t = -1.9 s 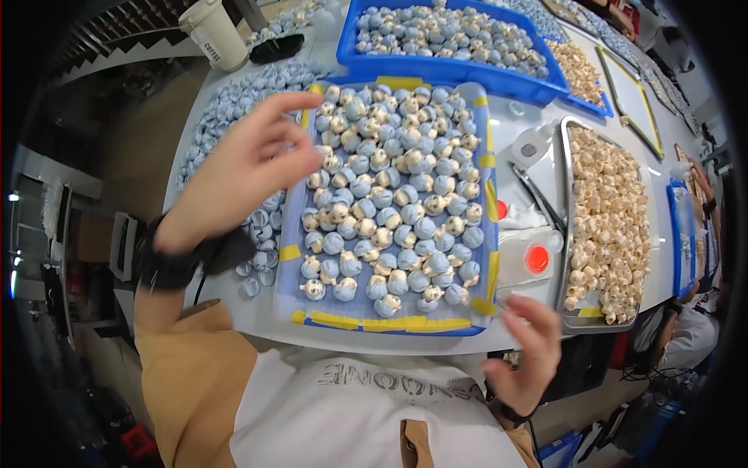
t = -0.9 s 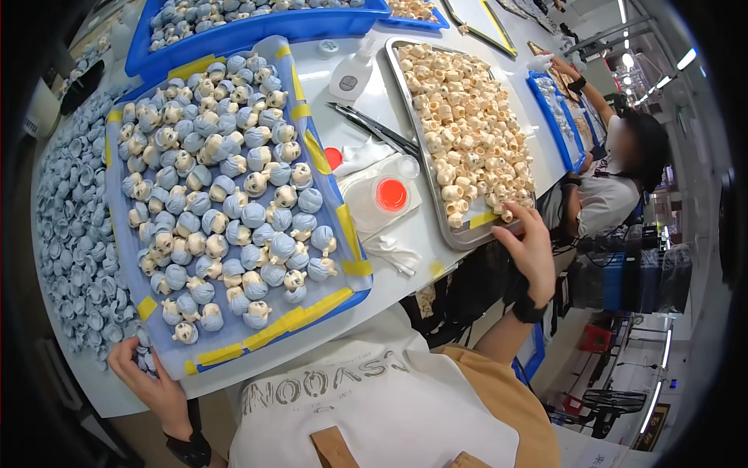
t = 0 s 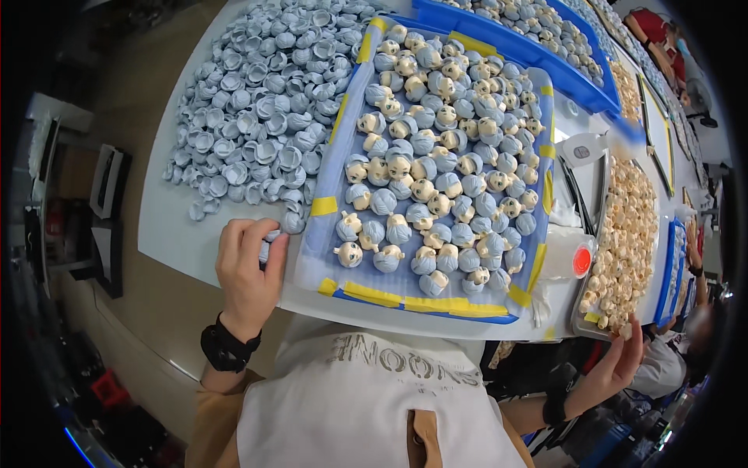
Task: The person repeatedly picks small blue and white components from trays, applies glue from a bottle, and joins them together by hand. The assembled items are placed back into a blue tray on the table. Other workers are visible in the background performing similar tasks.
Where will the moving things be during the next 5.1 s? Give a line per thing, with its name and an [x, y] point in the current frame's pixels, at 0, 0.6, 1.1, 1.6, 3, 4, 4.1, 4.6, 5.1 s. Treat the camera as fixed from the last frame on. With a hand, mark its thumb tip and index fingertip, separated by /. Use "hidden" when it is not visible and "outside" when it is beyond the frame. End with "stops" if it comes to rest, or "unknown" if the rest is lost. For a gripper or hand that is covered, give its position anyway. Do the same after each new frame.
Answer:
cream doll head: [625, 331] [571, 327] [588, 275] [584, 272] [515, 352] [479, 337] [469, 338] [333, 251] [339, 236]
light blue hair shell: hidden [388, 316] [447, 300] [445, 303] [484, 333] [470, 338] [462, 339] [328, 266] [326, 243]
handful of light blue shells: [268, 245] [363, 312] [429, 289] [427, 281] [441, 317] [437, 325] [430, 325] hidden hidden
left hand: [281, 241]/[273, 222] [373, 324]/[405, 284] [431, 308]/[452, 237] [431, 307]/[446, 271] [471, 361]/[476, 303] [472, 353]/[467, 317] [464, 349]/[456, 325] [318, 280]/[335, 240] [320, 255]/[341, 230]
right hand: [619, 337]/[637, 321] [562, 340]/[582, 314] [576, 282]/[601, 270] [568, 275]/[594, 265] [486, 383]/[521, 345] [461, 358]/[495, 316] [455, 367]/[490, 316] [466, 295]/[470, 286] [456, 266]/[459, 261]

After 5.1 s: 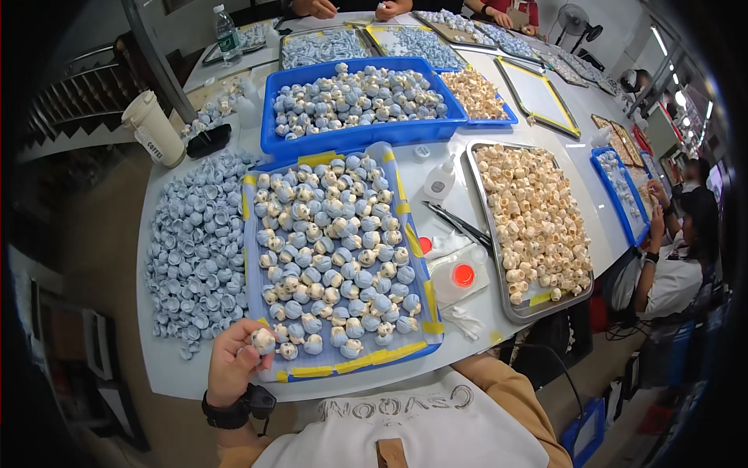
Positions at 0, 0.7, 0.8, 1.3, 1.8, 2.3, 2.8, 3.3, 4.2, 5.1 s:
cream doll head: hidden hidden hidden hidden hidden hidden [548, 284] [551, 296] [410, 361] [468, 278]
light blue hair shell: hidden hidden hidden hidden hidden hidden hidden hidden [391, 352] [340, 343]
handful of light blue shells: hidden hidden hidden hidden hidden hidden [284, 358] [315, 358] [370, 356] [316, 358]
left hand: [249, 352]/[270, 337] [283, 233]/[274, 220] [284, 252]/[277, 234] [263, 392]/[261, 372] [319, 409]/[326, 415] [365, 410]/[358, 391] [277, 363]/[302, 349] [258, 342]/[281, 347] [398, 360]/[409, 360] [321, 331]/[350, 333]
right hand: [416, 323]/[418, 317] [431, 328]/[433, 321] [431, 327]/[433, 320] [430, 328]/[432, 320] [472, 385]/[464, 376] [358, 434]/[336, 399] [545, 293]/[554, 278] [545, 308]/[548, 299] [424, 367]/[417, 336] [480, 286]/[469, 268]

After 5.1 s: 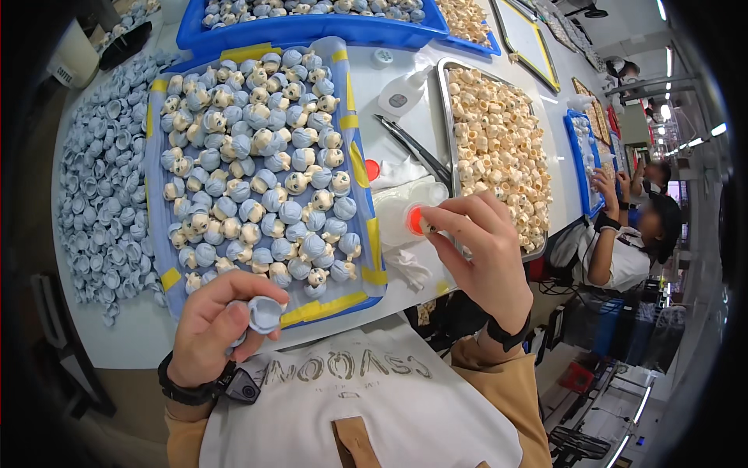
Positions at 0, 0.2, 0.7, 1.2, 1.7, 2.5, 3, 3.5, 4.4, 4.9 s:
cream doll head: [427, 225] [433, 228] [367, 335] hidden hidden hidden [318, 346] [435, 225] [445, 234] [391, 322]
light blue hair shell: [264, 314] [262, 313] [305, 324] [305, 360] [310, 354] hidden hidden [278, 313] [307, 320] [306, 311]
handful of light blue shells: [237, 338] [229, 311] [258, 322] [267, 346] [277, 354] [292, 346] [273, 344] [254, 342] [274, 326] [267, 326]
left hand: [238, 304]/[276, 294] [237, 314]/[272, 294] [295, 341]/[306, 302] [288, 348]/[309, 337] [322, 380]/[322, 344] [321, 373]/[331, 348] [308, 348]/[336, 332] [293, 334]/[303, 300] [315, 344]/[282, 301] [314, 335]/[319, 281]
right hand: [439, 236]/[431, 214] [441, 240]/[440, 221] [375, 335]/[379, 318] [339, 363]/[314, 356] [323, 367]/[312, 353] [406, 331]/[406, 312] [340, 354]/[346, 344] [442, 237]/[442, 213] [442, 247]/[457, 233] [385, 340]/[399, 303]

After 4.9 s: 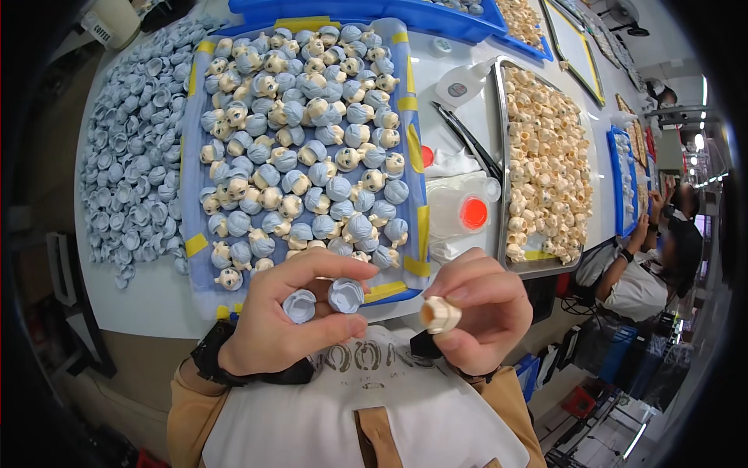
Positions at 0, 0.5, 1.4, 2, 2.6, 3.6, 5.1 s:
cream doll head: [439, 315] [393, 307] [378, 300] [303, 284] hidden hidden hidden
cream doll head: hidden hidden hidden hidden [546, 282] [495, 227] [366, 305]
light blue hair shell: [345, 295] [364, 299] [366, 298] [287, 279] hidden hidden hidden
light blue hair shell: hidden hidden hidden hidden [269, 306] [309, 320] [342, 288]
light blue hair shell: hidden hidden hidden hidden [239, 346] hidden [284, 293]
left hand: [350, 322]/[363, 264] [345, 322]/[363, 274] [356, 309]/[354, 239] [285, 304]/[292, 271] [273, 301]/[297, 297] [316, 316]/[334, 311] [331, 303]/[339, 241]
right hand: [429, 335]/[453, 295] [398, 323]/[408, 286] [358, 326]/[380, 276] [467, 312]/[496, 271] [533, 288]/[549, 272] [497, 240]/[504, 214] [369, 317]/[382, 289]

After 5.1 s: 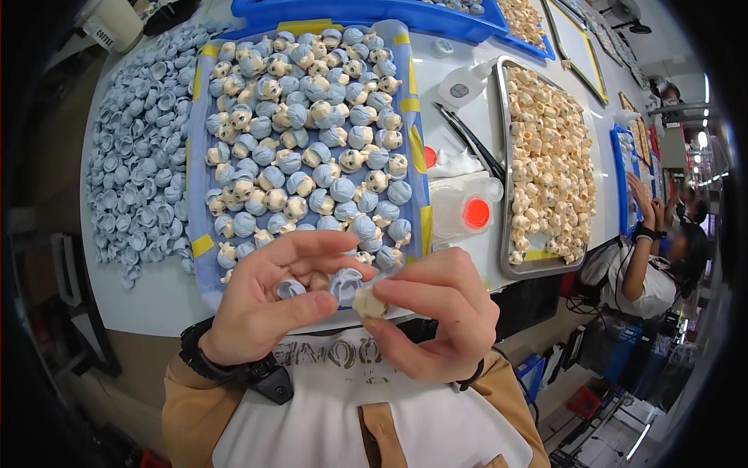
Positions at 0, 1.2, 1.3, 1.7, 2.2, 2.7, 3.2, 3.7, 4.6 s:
cream doll head: [369, 303] [309, 120] [300, 108] hidden hidden hidden hidden hidden hidden
cream doll head: hidden hidden hidden [530, 254] [353, 336] [506, 222] [486, 221] [489, 225] [374, 313]
light blue hair shell: [346, 287] [296, 120] [288, 107] hidden hidden hidden hidden hidden hidden
light blue hair shell: [290, 291] hidden hidden hidden hidden [344, 287] [349, 279] [361, 294] [364, 310]
left hand: [335, 301]/[344, 241] [295, 147]/[293, 132] [292, 118]/[290, 103] [306, 301]/[332, 270] [356, 357]/[372, 337] [330, 299]/[358, 247] [331, 298]/[356, 262] [349, 314]/[371, 266] [367, 319]/[366, 239]
right hand: [373, 316]/[385, 287] [517, 268]/[538, 242] [535, 256]/[550, 242] [528, 265]/[540, 245] [367, 356]/[371, 342] [500, 238]/[515, 205] [489, 234]/[494, 205] [491, 241]/[503, 214] [362, 326]/[368, 283]

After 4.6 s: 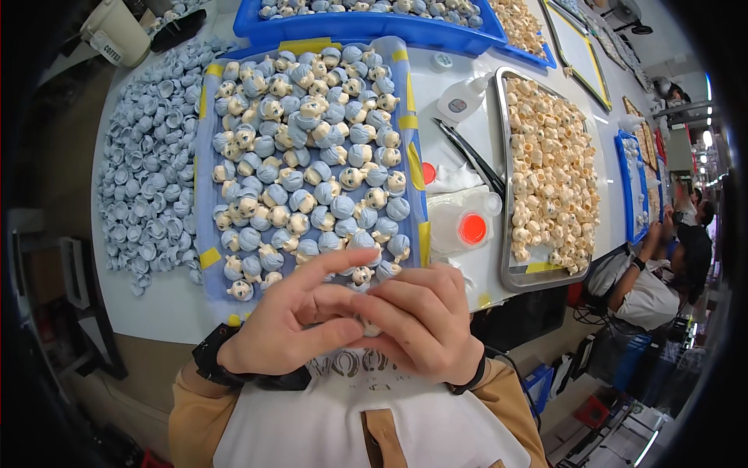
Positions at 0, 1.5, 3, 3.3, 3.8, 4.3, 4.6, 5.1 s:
handful of light blue shells: hidden hidden [136, 273] [126, 280] hidden hidden hidden [281, 319]
cream doll head: hidden hidden hidden hidden hidden [545, 238] [558, 247] [448, 313]
left hand: [361, 331]/[363, 255] [151, 289]/[99, 255] [135, 279]/[120, 265] [131, 279]/[119, 267] [120, 288]/[115, 284] [121, 292]/[126, 286] [87, 300]/[103, 297] [291, 288]/[325, 298]
right hand: [359, 337]/[363, 297] [470, 316]/[471, 276] [446, 296]/[449, 268] [507, 267]/[508, 249] [535, 250]/[551, 239] [535, 250]/[551, 235] [556, 254]/[564, 241] [447, 337]/[453, 311]

